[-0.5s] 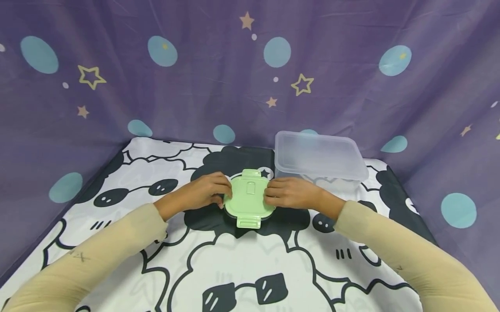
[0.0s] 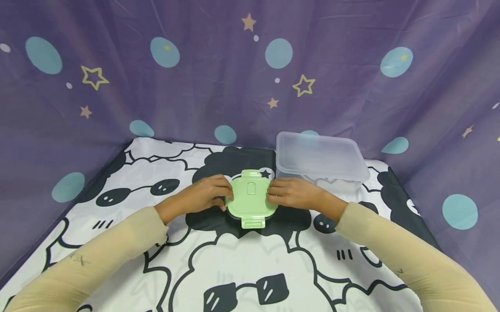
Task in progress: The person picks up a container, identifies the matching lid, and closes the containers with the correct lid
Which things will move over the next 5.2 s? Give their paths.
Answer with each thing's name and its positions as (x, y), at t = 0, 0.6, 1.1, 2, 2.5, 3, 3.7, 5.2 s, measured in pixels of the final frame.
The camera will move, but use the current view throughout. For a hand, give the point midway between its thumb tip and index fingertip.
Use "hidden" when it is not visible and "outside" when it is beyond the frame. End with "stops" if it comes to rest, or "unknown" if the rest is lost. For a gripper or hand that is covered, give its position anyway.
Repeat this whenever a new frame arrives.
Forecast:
left hand: (224, 205) (228, 211) (222, 197) (222, 197) (226, 213) (229, 216) (228, 204) (225, 205)

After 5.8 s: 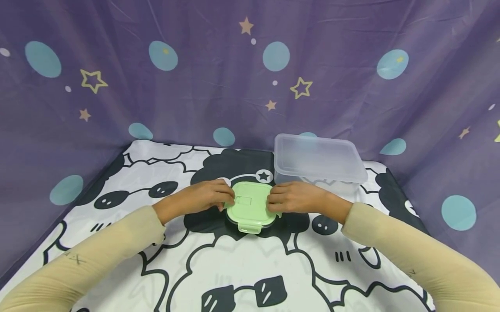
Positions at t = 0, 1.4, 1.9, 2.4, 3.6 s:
small container with green clip lid: (252, 205) (252, 205) (252, 205) (250, 199) (243, 161)
left hand: (223, 206) (224, 209) (226, 218) (223, 212) (223, 170)
right hand: (267, 208) (268, 208) (264, 221) (260, 213) (252, 172)

